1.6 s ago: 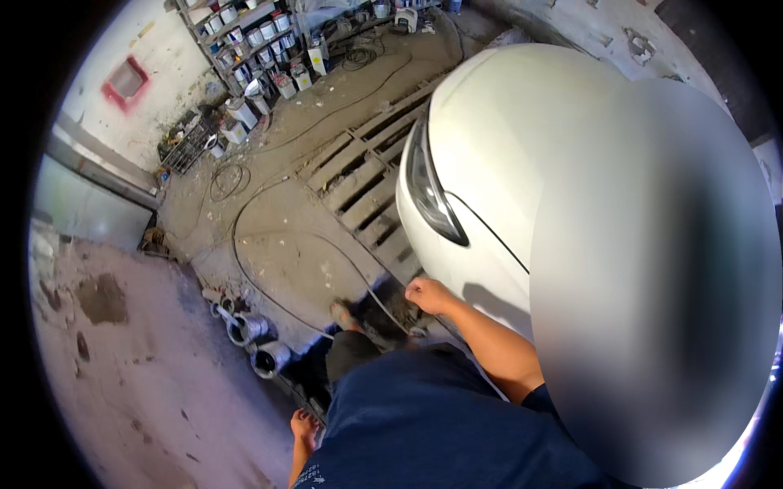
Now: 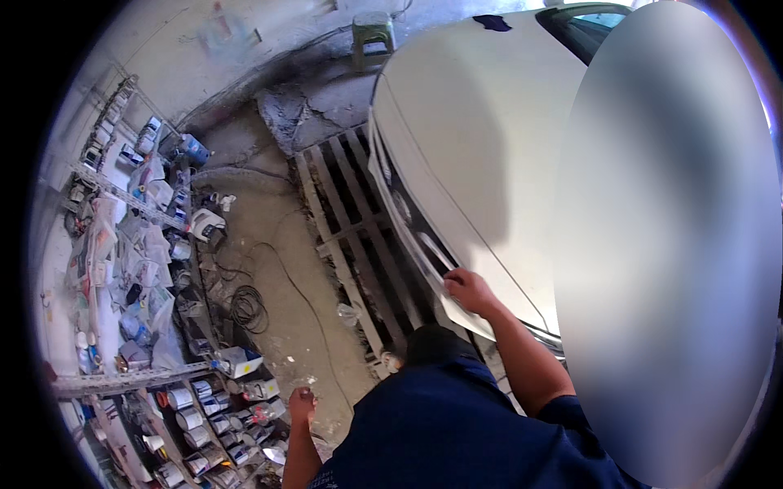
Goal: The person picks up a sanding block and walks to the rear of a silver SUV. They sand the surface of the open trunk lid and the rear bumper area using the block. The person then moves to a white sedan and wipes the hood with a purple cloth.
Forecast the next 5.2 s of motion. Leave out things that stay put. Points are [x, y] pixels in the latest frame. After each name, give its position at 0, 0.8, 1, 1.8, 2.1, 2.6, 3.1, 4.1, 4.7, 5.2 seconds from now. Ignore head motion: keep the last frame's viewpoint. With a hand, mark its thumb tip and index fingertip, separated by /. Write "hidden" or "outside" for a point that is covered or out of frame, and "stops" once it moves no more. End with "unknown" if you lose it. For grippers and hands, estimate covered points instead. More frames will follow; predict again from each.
purple cloth: [492, 22] [492, 22] [492, 22] [491, 26] [499, 28] outside outside outside outside outside
left hand: [309, 391]/[309, 391] [253, 284]/[252, 283] [239, 223]/[240, 222] [268, 80]/[266, 85] [288, 67]/[287, 70] outside/[414, 1] outside outside outside outside
right hand: [446, 283]/[446, 279] [363, 115]/[367, 116] [381, 95]/[385, 97] [487, 33]/[503, 26] [502, 29]/[511, 30] outside outside outside outside outside

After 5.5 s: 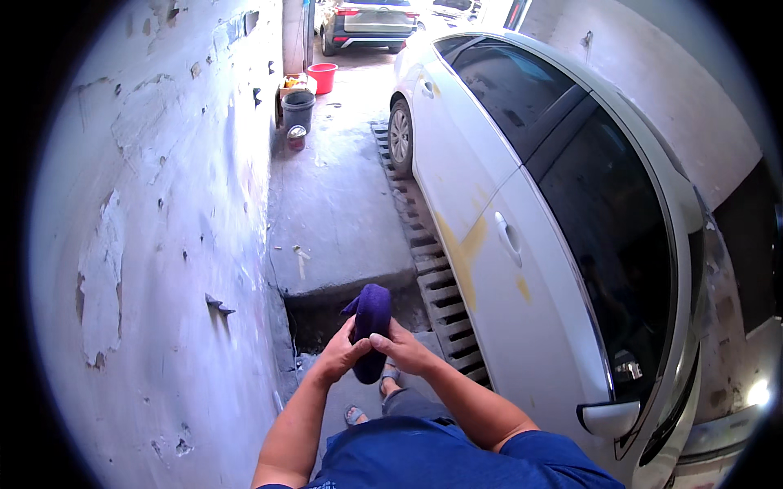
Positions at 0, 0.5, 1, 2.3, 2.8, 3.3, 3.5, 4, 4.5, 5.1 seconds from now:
purple cloth: [371, 324] [396, 236] [380, 166] [347, 64] [343, 51] [353, 39] [359, 33] [375, 22] stops
left hand: [374, 343]/[372, 315] [387, 263]/[381, 252] [363, 175]/[362, 167] [334, 66]/[335, 67] [339, 48]/[340, 50] [358, 37]/[360, 33] [362, 35]/[363, 32] [365, 22]/[367, 23] [381, 21]/[381, 22] [377, 18]/[379, 19]
right hand: [370, 335]/[365, 314] [414, 213]/[401, 218] [396, 149]/[395, 154] [363, 57]/[355, 59] [345, 51]/[349, 46] [354, 43]/[349, 45] [366, 36]/[359, 35] [378, 17]/[382, 16] [377, 17]/[377, 16] [365, 21]/[365, 21]

